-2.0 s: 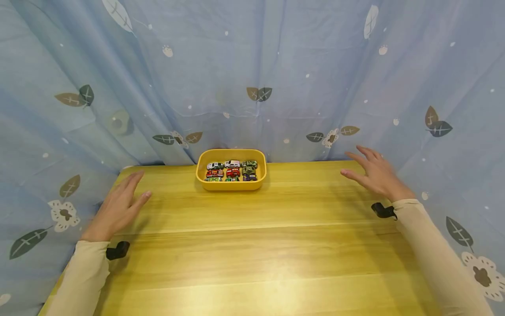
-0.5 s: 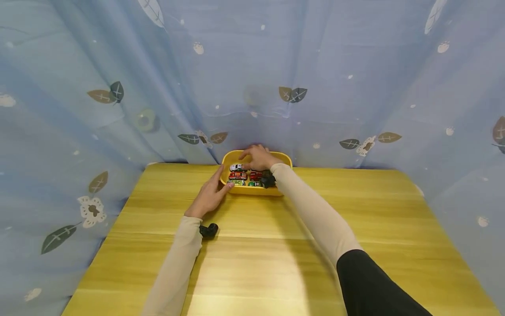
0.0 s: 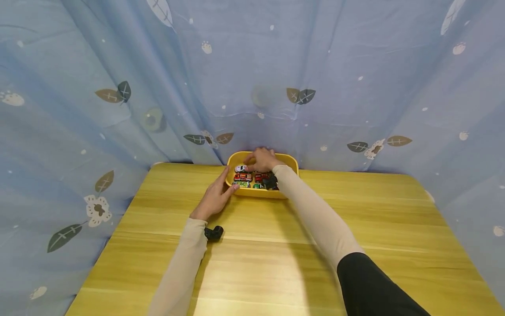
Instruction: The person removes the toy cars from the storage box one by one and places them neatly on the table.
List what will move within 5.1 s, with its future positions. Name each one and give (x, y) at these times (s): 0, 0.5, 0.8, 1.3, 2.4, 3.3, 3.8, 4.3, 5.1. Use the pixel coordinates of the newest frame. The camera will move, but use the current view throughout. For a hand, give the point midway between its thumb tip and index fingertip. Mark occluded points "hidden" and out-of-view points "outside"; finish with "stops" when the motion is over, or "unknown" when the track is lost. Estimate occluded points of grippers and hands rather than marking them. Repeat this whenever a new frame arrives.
white and black toy police car: (241, 169) (241, 168) (242, 168) (245, 161) (308, 160) (310, 174) stops
right hand: (242, 166) (241, 167) (242, 168) (245, 160) (308, 159) (310, 174) (309, 175) (309, 176) (276, 153)

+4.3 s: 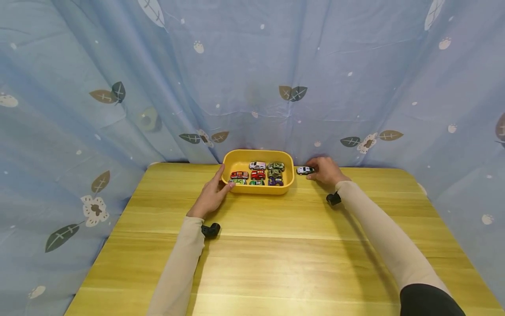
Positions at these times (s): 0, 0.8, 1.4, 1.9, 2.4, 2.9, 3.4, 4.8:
long red toy car with markings: (240, 176) (240, 176) (240, 176) (239, 175) (238, 175) (237, 173) (247, 160) (308, 178)
right hand: (304, 173) (271, 151) (238, 170) (238, 174) (239, 175) (239, 175) (250, 162) (310, 177)

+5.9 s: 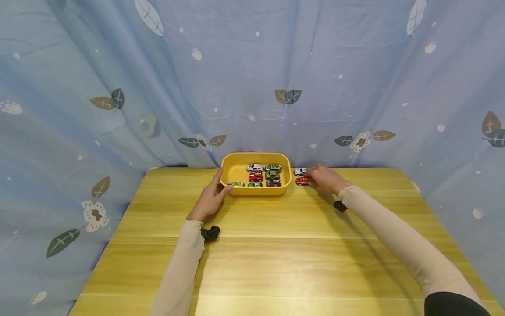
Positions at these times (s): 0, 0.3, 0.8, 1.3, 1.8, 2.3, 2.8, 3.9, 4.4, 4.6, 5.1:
lime green and silver toy car: (237, 184) (237, 184) (237, 184) (237, 184) (234, 183) (233, 183) (242, 172) (306, 185) (305, 191) stops
right hand: (306, 181) (304, 180) (271, 162) (239, 171) (234, 184) (234, 183) (248, 173) (308, 187) (308, 193) stops

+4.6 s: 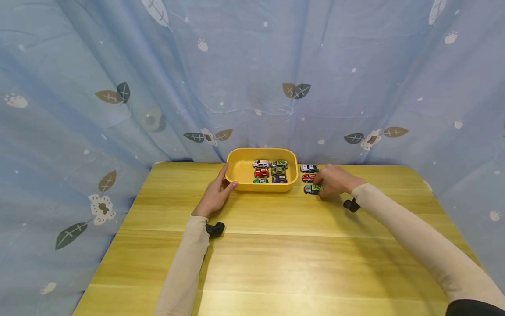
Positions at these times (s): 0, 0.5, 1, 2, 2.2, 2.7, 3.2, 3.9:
white toy car with pink markings: (261, 163) (261, 163) (261, 163) (261, 163) (261, 163) (260, 164) (260, 165) (275, 146)
right hand: (316, 191) (316, 192) (307, 175) (258, 159) (259, 161) (260, 164) (260, 165) (277, 146)

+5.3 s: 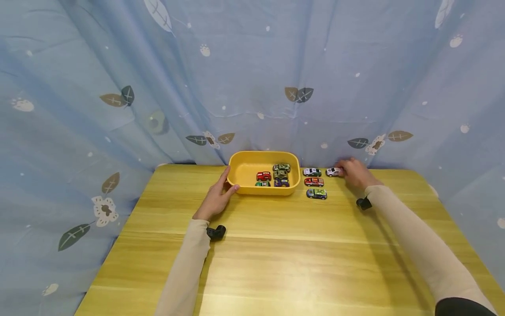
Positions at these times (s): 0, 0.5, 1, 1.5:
right hand: (336, 170) (336, 171) (335, 172) (303, 155)

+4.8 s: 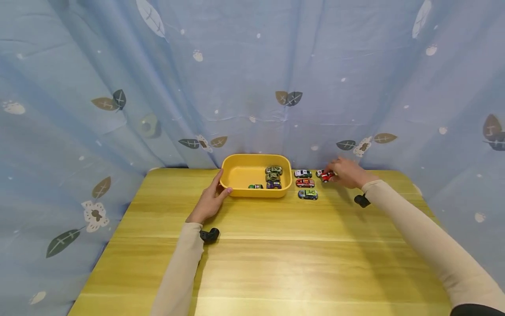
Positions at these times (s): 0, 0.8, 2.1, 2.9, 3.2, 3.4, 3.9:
right hand: (325, 177) (324, 183) (264, 174) (254, 189) (254, 189) (254, 189) (254, 184)

